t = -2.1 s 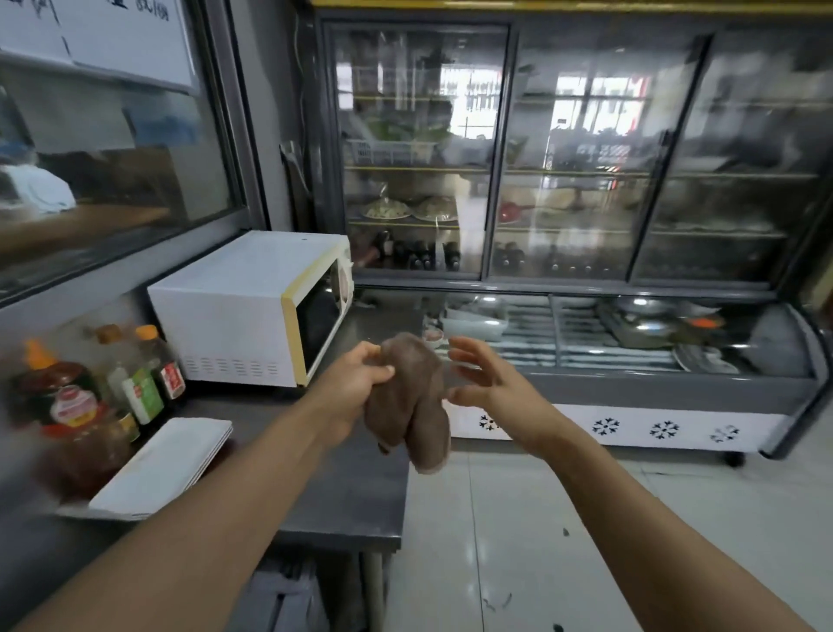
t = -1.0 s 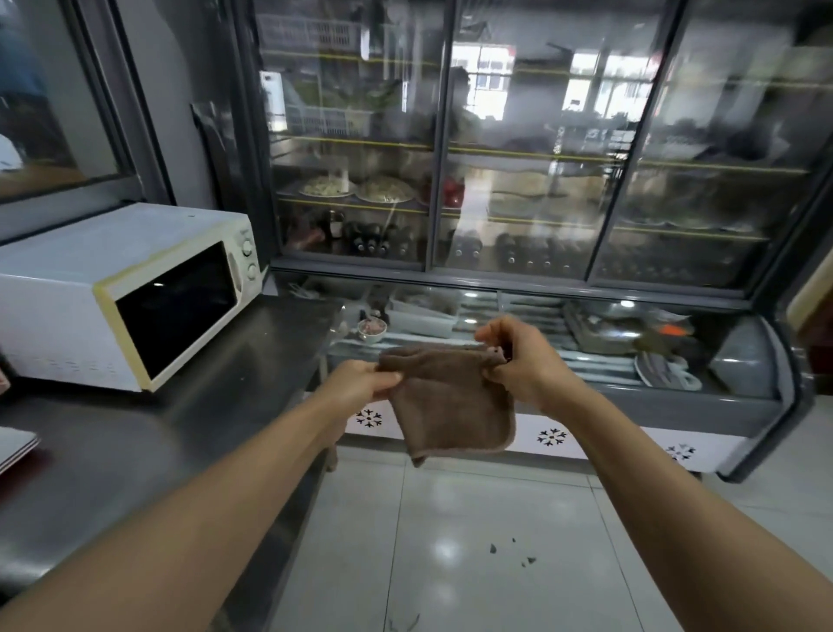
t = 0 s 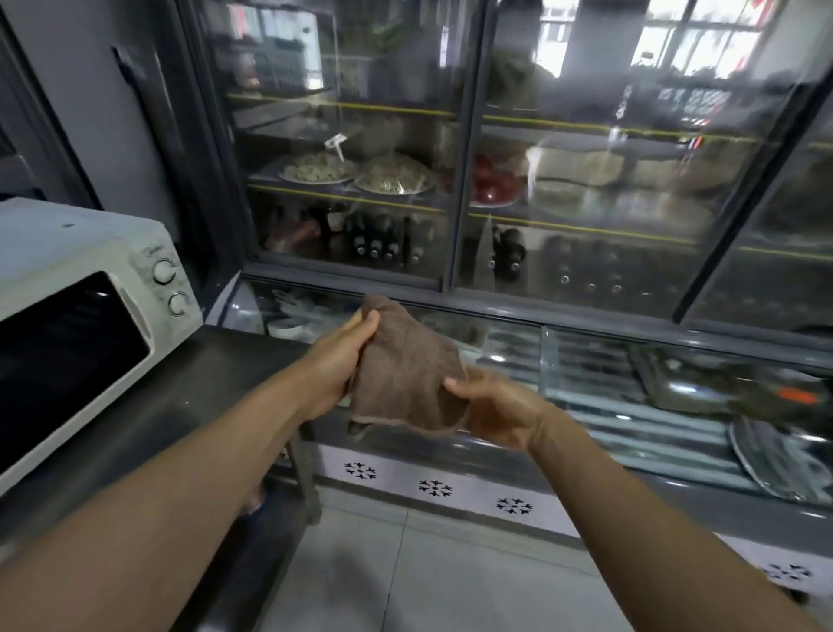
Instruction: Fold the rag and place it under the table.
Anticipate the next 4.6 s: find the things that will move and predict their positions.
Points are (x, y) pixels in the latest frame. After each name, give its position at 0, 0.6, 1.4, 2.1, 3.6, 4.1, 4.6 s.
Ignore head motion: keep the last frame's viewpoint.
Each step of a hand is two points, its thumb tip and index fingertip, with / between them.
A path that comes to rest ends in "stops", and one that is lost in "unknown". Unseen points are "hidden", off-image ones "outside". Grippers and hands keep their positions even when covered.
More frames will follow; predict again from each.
brown rag: (405, 373) (477, 358) (361, 389) (358, 428) (296, 525) (310, 497) (310, 497)
left hand: (379, 311)/(390, 304) (416, 397)/(389, 356) (334, 448)/(314, 446) (337, 491)/(325, 497) (285, 550)/(263, 548) (322, 543)/(298, 540) (350, 484)/(324, 480)
right hand: (440, 384)/(419, 371) (453, 371)/(429, 336) (357, 397)/(355, 392) (359, 453)/(340, 441) (295, 527)/(277, 510) (342, 515)/(322, 501) (368, 460)/(346, 448)

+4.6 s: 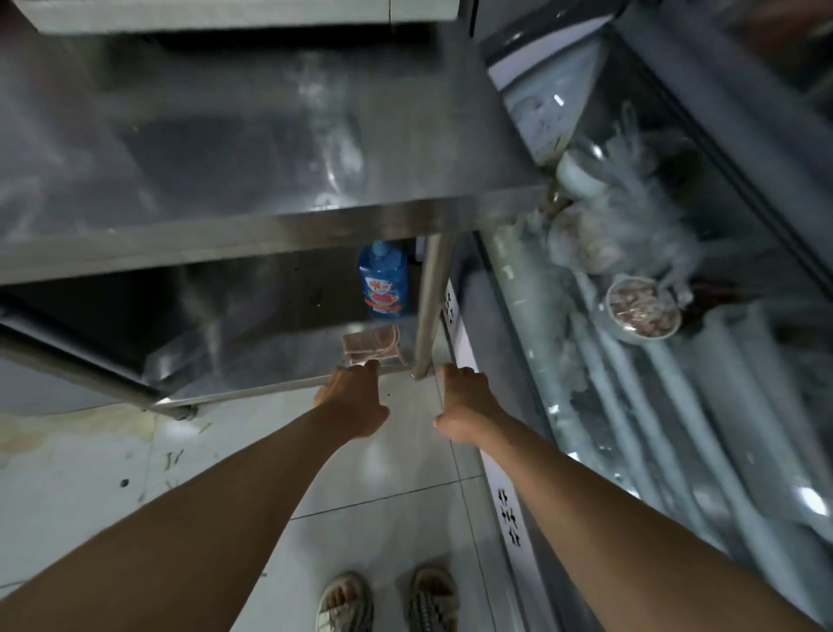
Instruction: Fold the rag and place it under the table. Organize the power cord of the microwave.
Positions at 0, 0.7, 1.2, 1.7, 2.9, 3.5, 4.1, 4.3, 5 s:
left hand: (386, 405)/(379, 364) (380, 295)/(380, 256) outside unknown
right hand: (440, 412)/(444, 366) (486, 312)/(506, 231) outside unknown

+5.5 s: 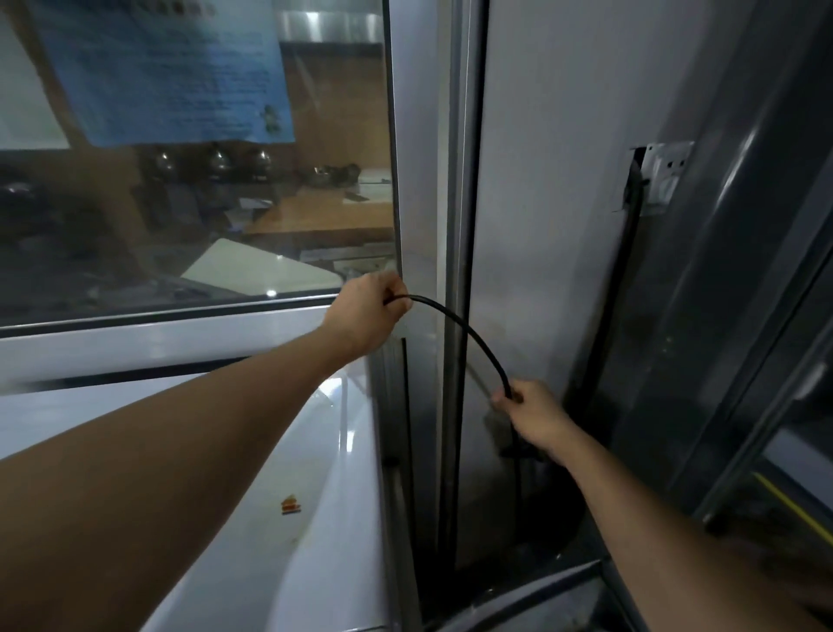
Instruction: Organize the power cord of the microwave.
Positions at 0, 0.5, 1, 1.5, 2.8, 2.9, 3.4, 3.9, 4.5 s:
black microwave power cord: (466, 326) (512, 264) (538, 227) outside outside (619, 6) (533, 140) (485, 228) (431, 275)
left hand: (409, 297)/(404, 304) (470, 237)/(466, 241) (389, 163)/(402, 181) (485, 209)/(471, 183) (447, 222)/(435, 188) (454, 224)/(459, 220) (429, 216)/(438, 214) (399, 283)/(407, 279) (386, 302)/(390, 302)
right hand: (491, 397)/(490, 405) (508, 284)/(502, 306) (587, 338)/(578, 356) (824, 50)/(820, 62) (765, 8)/outside (778, 15)/(748, 5) (576, 140)/(574, 99) (563, 199)/(545, 206) (460, 269)/(449, 273)

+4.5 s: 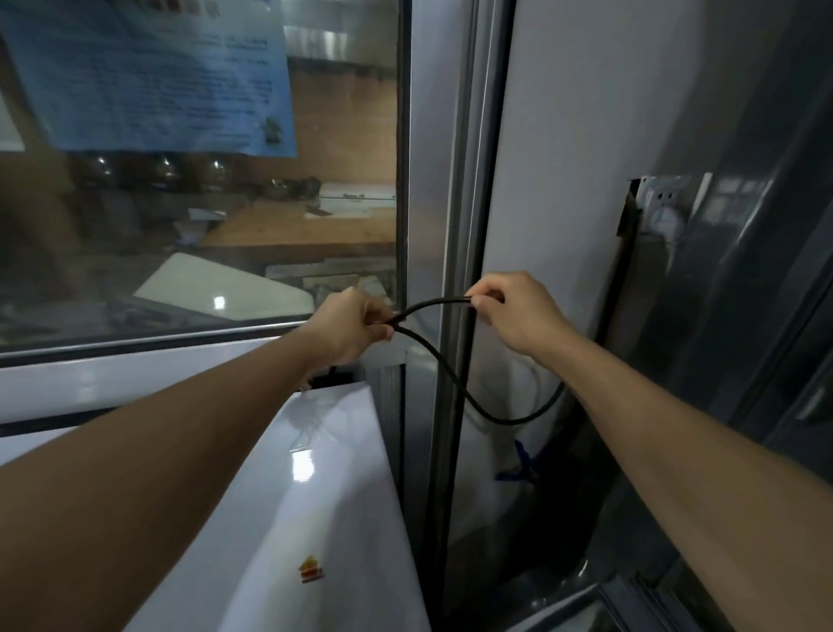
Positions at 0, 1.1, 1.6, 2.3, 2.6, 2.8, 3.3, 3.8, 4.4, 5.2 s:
black microwave power cord: (442, 301) (400, 334) (389, 343) (382, 371) (385, 377) (387, 377) (384, 375) (384, 375) (394, 383) (372, 368)
left hand: (392, 329)/(396, 328) (334, 350)/(335, 345) (310, 357)/(322, 343) (324, 373)/(327, 354) (326, 374)/(329, 358) (330, 372)/(333, 359) (313, 367)/(315, 353) (315, 363)/(316, 351) (314, 367)/(314, 353) (293, 385)/(289, 376)
right hand: (472, 294)/(460, 298) (422, 351)/(433, 365) (415, 366)/(426, 378) (391, 419)/(406, 428) (394, 418)/(406, 427) (397, 414)/(407, 433) (393, 433)/(387, 440) (398, 444)/(383, 429) (413, 442)/(402, 422) (390, 406)/(379, 362)

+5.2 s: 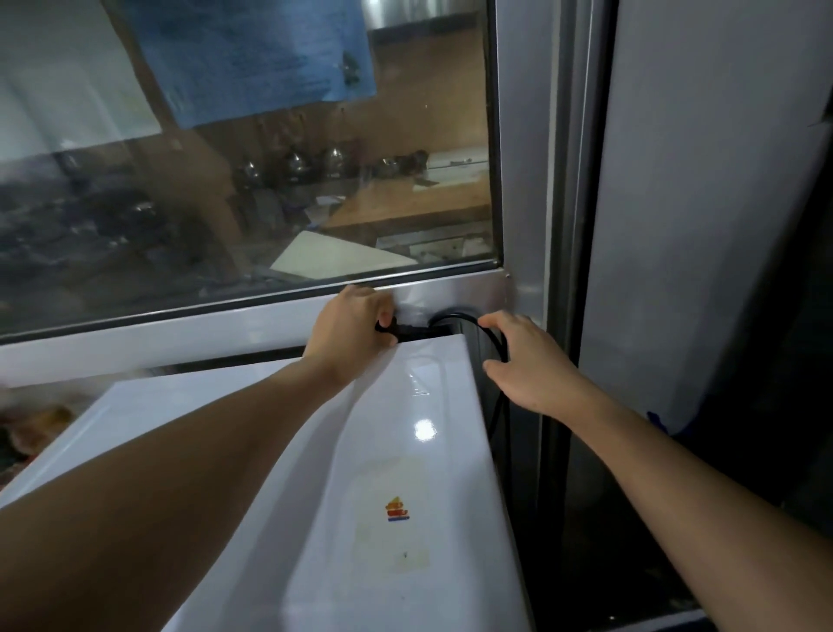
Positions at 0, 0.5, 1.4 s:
left hand: (387, 335)/(382, 326) (365, 328)/(380, 326) (373, 342)/(380, 309)

